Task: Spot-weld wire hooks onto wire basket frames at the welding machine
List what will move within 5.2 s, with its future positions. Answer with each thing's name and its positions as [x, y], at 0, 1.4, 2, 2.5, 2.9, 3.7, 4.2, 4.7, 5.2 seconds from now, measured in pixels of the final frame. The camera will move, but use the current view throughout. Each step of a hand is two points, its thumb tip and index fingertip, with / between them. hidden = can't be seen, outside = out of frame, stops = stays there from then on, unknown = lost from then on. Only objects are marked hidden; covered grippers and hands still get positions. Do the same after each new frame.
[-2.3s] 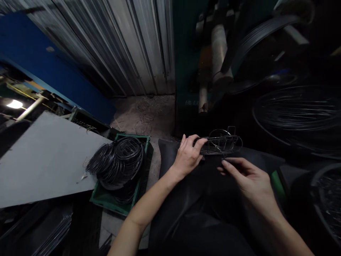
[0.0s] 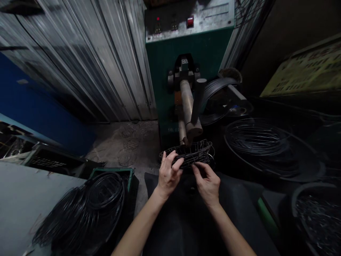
round wire basket frame: [189, 154] [189, 148] [189, 149] [188, 149] [186, 148] [207, 182] [204, 199] stops
small wire hook: [192, 163] [191, 155] [193, 157] [191, 156] [190, 155] hidden hidden hidden hidden
small wire hook: hidden hidden hidden hidden hidden hidden hidden [292, 236] [208, 201]
left hand: [178, 167]/[183, 160] [180, 158]/[181, 152] [179, 158]/[181, 153] [179, 158]/[181, 152] [179, 158]/[181, 153] [192, 185]/[195, 171] [175, 198]/[166, 174] [187, 200]/[193, 180] [194, 204]/[197, 186]
right hand: [193, 167]/[193, 164] [192, 157]/[191, 155] [194, 159]/[193, 154] [192, 158]/[190, 156] [192, 158]/[190, 156] outside unknown

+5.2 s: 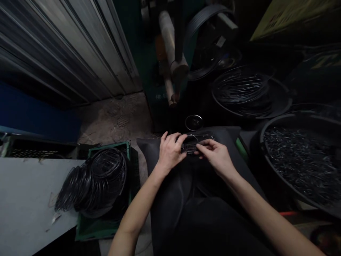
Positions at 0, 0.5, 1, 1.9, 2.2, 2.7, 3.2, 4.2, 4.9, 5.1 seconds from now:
round wire basket frame: [192, 144] [186, 133] [178, 117] [175, 104] [175, 103] [176, 103] [176, 103] [178, 104] [179, 109] [176, 113]
small wire hook: [196, 144] [188, 133] [180, 123] [178, 112] [177, 111] [177, 112] [177, 111] hidden hidden hidden
left hand: [185, 150]/[187, 136] [183, 141]/[183, 127] [175, 127]/[174, 114] [171, 116]/[172, 104] [171, 114]/[172, 103] [172, 114]/[171, 102] [172, 115]/[170, 105] [171, 115]/[170, 106] [174, 118]/[169, 104] [153, 107]/[150, 100]
right hand: [195, 145]/[198, 146] [188, 134]/[190, 134] [182, 124]/[181, 124] [180, 114]/[180, 114] [180, 112]/[179, 112] [180, 112]/[179, 112] [179, 113]/[178, 113] [214, 96]/[211, 95] [197, 95]/[193, 97] [197, 95]/[193, 98]

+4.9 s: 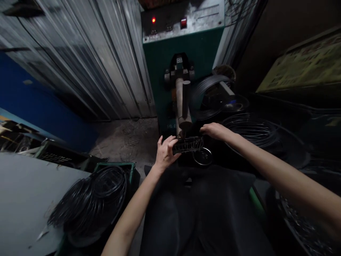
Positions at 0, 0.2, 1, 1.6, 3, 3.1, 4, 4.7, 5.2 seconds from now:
round wire basket frame: [185, 145] [183, 146] [184, 147] [184, 146] [183, 146] [183, 145] [191, 173] [197, 190] [194, 188]
left hand: [180, 153]/[176, 141] [162, 141]/[161, 135] [166, 132]/[168, 135] [164, 146]/[165, 143] [172, 138]/[173, 140] [172, 138]/[173, 140] [153, 167]/[155, 167] [193, 202]/[191, 193] [187, 197]/[189, 197]
right hand: [204, 134]/[200, 135] [204, 134]/[200, 135] [202, 129]/[196, 132] [204, 134]/[201, 136] [203, 132]/[200, 134] [203, 132]/[200, 134] [212, 166]/[208, 166] [211, 174]/[213, 175] [216, 180]/[219, 180]

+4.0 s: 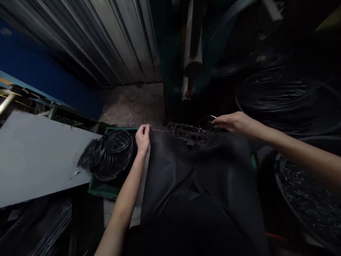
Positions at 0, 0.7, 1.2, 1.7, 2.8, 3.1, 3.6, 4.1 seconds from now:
round wire basket frame: [191, 134] [194, 147] [192, 146] [192, 145] [193, 155] [192, 155] [190, 154] [188, 154]
left hand: [153, 127]/[156, 128] [189, 156]/[189, 150] [185, 153]/[186, 153] [183, 151]/[185, 152] [190, 158]/[186, 155] [188, 161]/[184, 155] [188, 160]/[182, 155] [184, 154]/[183, 155]
right hand: [215, 126]/[210, 127] [211, 131]/[213, 134] [216, 139]/[219, 139] [215, 144]/[218, 141] [211, 151]/[211, 149] [215, 148]/[212, 145] [212, 145]/[210, 142] [209, 145]/[209, 144]

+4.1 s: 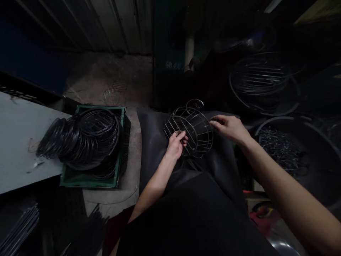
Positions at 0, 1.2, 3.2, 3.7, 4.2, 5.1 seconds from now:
round wire basket frame: [189, 132] [188, 127] [204, 120] [209, 126] [200, 130] [198, 137]
pliers with yellow and black handles: [263, 210] [263, 210] [263, 210] [276, 215] [258, 194] [229, 158]
left hand: [186, 131]/[182, 133] [186, 127]/[185, 132] [191, 117]/[198, 117] [201, 117]/[207, 117] [202, 120]/[206, 121] [205, 131]/[205, 133]
right hand: [211, 122]/[209, 121] [209, 117]/[207, 114] [319, 236]/[314, 232] [274, 201]/[267, 201] unknown

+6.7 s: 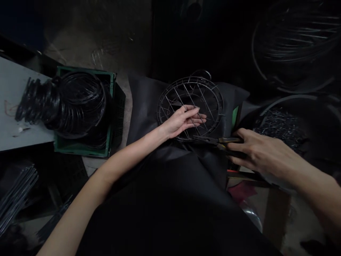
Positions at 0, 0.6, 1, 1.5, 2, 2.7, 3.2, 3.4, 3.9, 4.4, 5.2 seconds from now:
round wire basket frame: [190, 109] [193, 110] [196, 106] [184, 96] [182, 98] [188, 95] [194, 97] [193, 110] [188, 114] [189, 101] [197, 108]
pliers with yellow and black handles: [221, 143] [252, 143] [230, 145] [215, 131] [221, 127] [269, 195] hidden hidden hidden hidden [289, 229]
left hand: [199, 108]/[197, 110] [193, 107]/[193, 108] [197, 109]/[195, 107] [195, 103]/[189, 97] [193, 98]/[189, 94] [188, 95]/[187, 94] [179, 91]/[181, 97] [181, 104]/[182, 110] [174, 109]/[177, 115] [164, 107]/[170, 107] [194, 117]/[203, 111]
right hand: [227, 152]/[231, 152] [258, 157]/[253, 152] [227, 155]/[230, 155] [208, 140]/[212, 141] [218, 136]/[220, 140] [262, 186]/[260, 198] [270, 179]/[262, 173] [267, 126]/[253, 120] [231, 92]/[218, 101] [230, 78]/[212, 85] [196, 88]/[187, 93]

